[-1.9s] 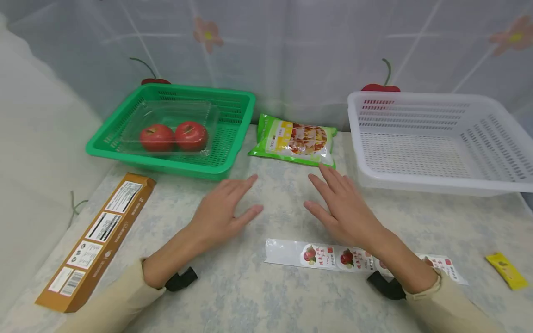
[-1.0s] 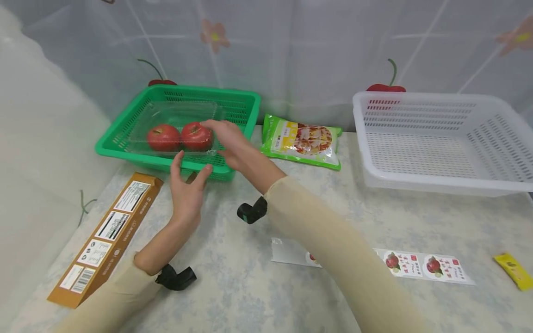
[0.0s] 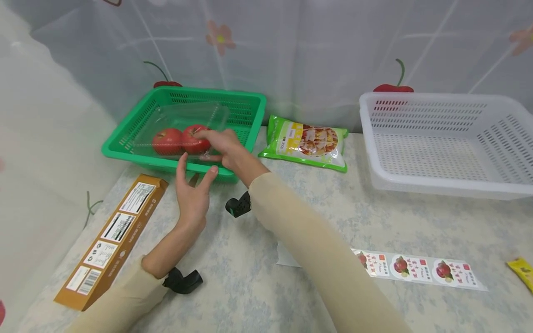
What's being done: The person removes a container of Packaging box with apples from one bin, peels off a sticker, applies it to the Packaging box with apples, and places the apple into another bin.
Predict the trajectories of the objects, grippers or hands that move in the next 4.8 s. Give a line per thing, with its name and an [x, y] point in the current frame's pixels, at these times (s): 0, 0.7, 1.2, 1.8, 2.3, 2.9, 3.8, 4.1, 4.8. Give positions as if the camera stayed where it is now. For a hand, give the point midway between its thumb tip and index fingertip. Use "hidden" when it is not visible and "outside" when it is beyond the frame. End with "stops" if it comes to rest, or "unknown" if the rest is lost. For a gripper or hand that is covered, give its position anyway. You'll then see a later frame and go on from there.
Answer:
clear plastic box with two apples: [181, 131] [184, 114] [243, 126] [310, 171] [305, 190] [306, 186] stops
left hand: [202, 159] [201, 159] [201, 159] [201, 160] [200, 160] [200, 160] [192, 168] [250, 205] [303, 253]
right hand: [205, 134] [214, 118] [287, 134] [367, 186] [354, 205] [355, 200] [384, 209] [356, 240] [316, 252]

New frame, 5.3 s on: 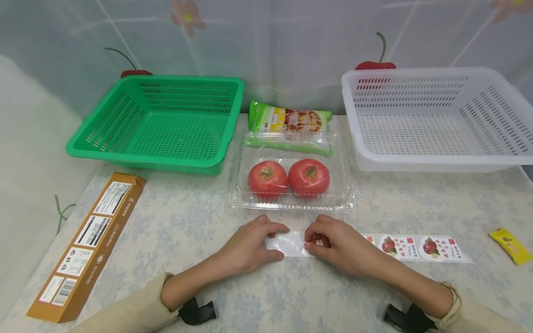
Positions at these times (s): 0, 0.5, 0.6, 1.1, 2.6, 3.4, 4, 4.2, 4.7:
white apple label sticker: [318, 242] [319, 242] [319, 243] [329, 244] [312, 174] [289, 166] [288, 170] stops
left hand: [288, 245] [288, 246] [289, 245] [288, 244] [292, 230] [263, 182] stops
right hand: [308, 247] [311, 246] [313, 246] [322, 250] [317, 170] [293, 163] stops

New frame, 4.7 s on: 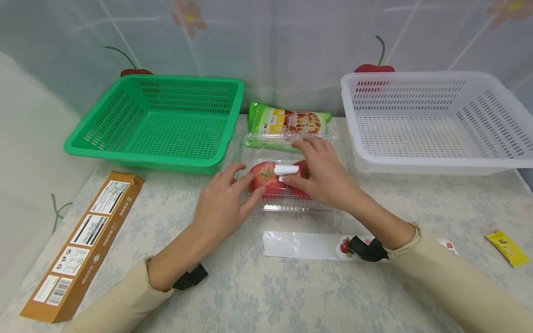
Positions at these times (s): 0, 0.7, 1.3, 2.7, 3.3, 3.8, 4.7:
right hand: [290, 163] [298, 173] [287, 167] [289, 161] [292, 163] [291, 161] [300, 166]

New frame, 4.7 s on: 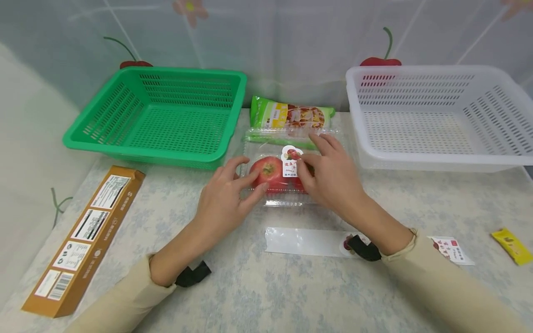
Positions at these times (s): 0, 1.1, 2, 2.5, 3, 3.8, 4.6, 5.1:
left hand: [265, 178] [265, 180] [266, 181] [266, 181] [266, 180] [266, 180] [249, 175] [247, 167]
right hand: [303, 162] [300, 176] [299, 160] [297, 158] [297, 157] [382, 145] [444, 142] [439, 142]

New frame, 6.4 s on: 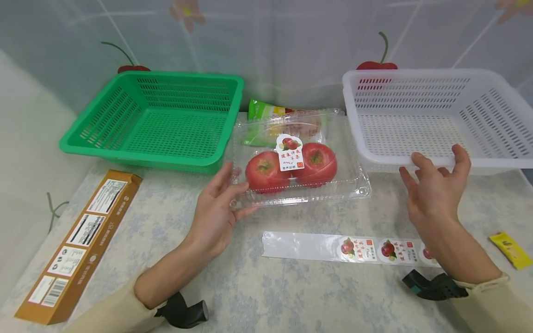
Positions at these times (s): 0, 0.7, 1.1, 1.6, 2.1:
clear plastic box with two apples: [294, 160] [385, 80] [448, 83] [426, 116] hidden
white apple label sticker: [290, 153] [377, 69] [455, 69] [426, 103] hidden
left hand: [241, 171] [318, 95] [394, 86] [390, 109] unknown

